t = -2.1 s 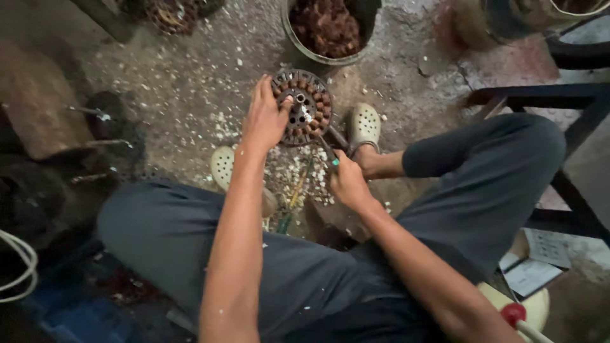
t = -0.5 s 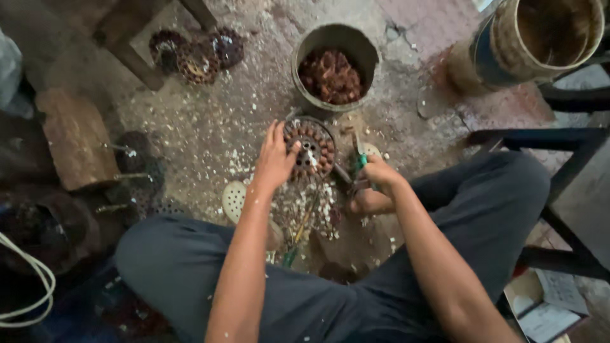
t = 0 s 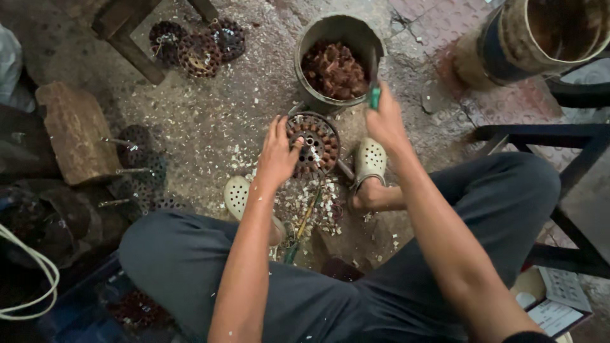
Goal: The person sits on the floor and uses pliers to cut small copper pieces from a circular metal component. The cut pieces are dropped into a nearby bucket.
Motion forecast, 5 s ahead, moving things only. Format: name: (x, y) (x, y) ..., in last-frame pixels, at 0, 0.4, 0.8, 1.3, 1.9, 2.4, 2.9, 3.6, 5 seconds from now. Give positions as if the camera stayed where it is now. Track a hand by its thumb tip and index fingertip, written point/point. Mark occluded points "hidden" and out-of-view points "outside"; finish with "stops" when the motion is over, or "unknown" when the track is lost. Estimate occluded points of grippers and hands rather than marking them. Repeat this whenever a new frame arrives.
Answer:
green-handled pliers: (375, 88) (372, 152) (357, 183) (357, 180) (355, 179) (356, 180) (354, 177) (349, 180) (351, 188)
right hand: (374, 111)/(378, 87) (369, 164)/(365, 158) (362, 204)/(358, 186) (361, 203)/(366, 188) (363, 200)/(352, 168) (367, 198)/(351, 163) (358, 195)/(356, 165) (342, 189)/(346, 177) (364, 204)/(347, 202)

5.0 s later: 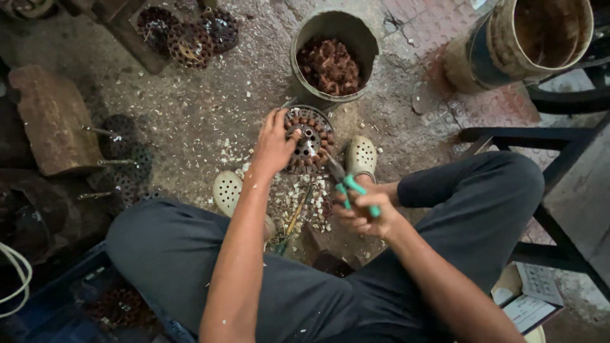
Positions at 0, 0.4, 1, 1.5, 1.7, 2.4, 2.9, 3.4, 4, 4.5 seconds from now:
green-handled pliers: (345, 181) (356, 164) (353, 165) (356, 161) (360, 149) (358, 159) (345, 129) (380, 71) (371, 143) (397, 129)
small copper coil clump: (322, 152) (320, 158) (321, 157) (321, 153) (324, 153) (322, 154) (306, 126) (361, 33) hidden hidden
left hand: (299, 131)/(284, 108) (294, 129)/(278, 106) (294, 130)/(278, 108) (294, 128)/(281, 106) (294, 126)/(278, 104) (293, 128)/(279, 105) (293, 128)/(280, 104) (296, 129)/(283, 104) (302, 146)/(290, 104) (320, 127)/(310, 120)
right hand: (358, 197)/(340, 195) (361, 181)/(367, 163) (366, 177)/(350, 178) (370, 175)/(367, 166) (377, 157)/(373, 145) (366, 178)/(362, 179) (357, 143)/(364, 125) (380, 99)/(386, 76) (378, 168)/(367, 146) (386, 144)/(386, 138)

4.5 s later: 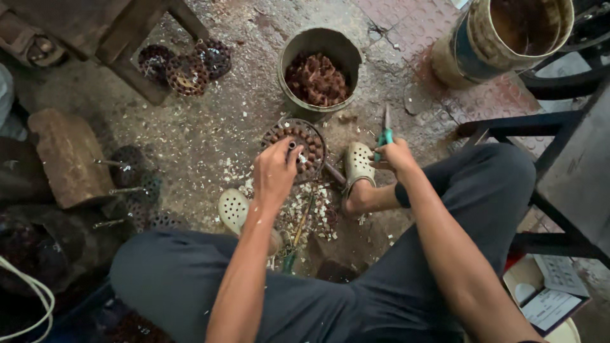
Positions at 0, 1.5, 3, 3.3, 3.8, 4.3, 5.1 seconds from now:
green-handled pliers: (386, 133) (359, 131) (343, 201) (343, 203) (340, 201) stops
round metal stator with copper coils: (294, 151) (317, 158) (289, 161) (291, 160) stops
left hand: (300, 145)/(291, 138) (323, 162)/(318, 152) (305, 165)/(274, 131) (306, 169)/(276, 131) stops
right hand: (377, 149)/(377, 143) (362, 142)/(360, 122) (347, 218)/(348, 205) (342, 218)/(341, 204) (349, 219)/(353, 208) (358, 220)/(331, 181) (352, 216)/(327, 178)

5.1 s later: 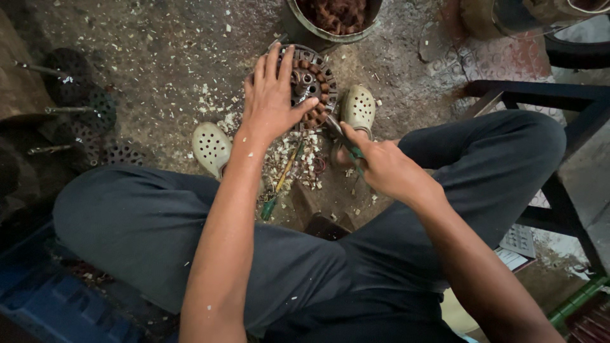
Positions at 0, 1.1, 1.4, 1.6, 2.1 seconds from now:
green-handled pliers: (350, 144) (330, 150) (344, 143) (359, 128) (398, 94)
left hand: (316, 106)/(288, 46) (312, 92)/(287, 45) stops
right hand: (364, 164)/(343, 116) (342, 151)/(327, 159) (334, 162)/(336, 157) (364, 143)/(370, 126) (388, 122)/(381, 104)

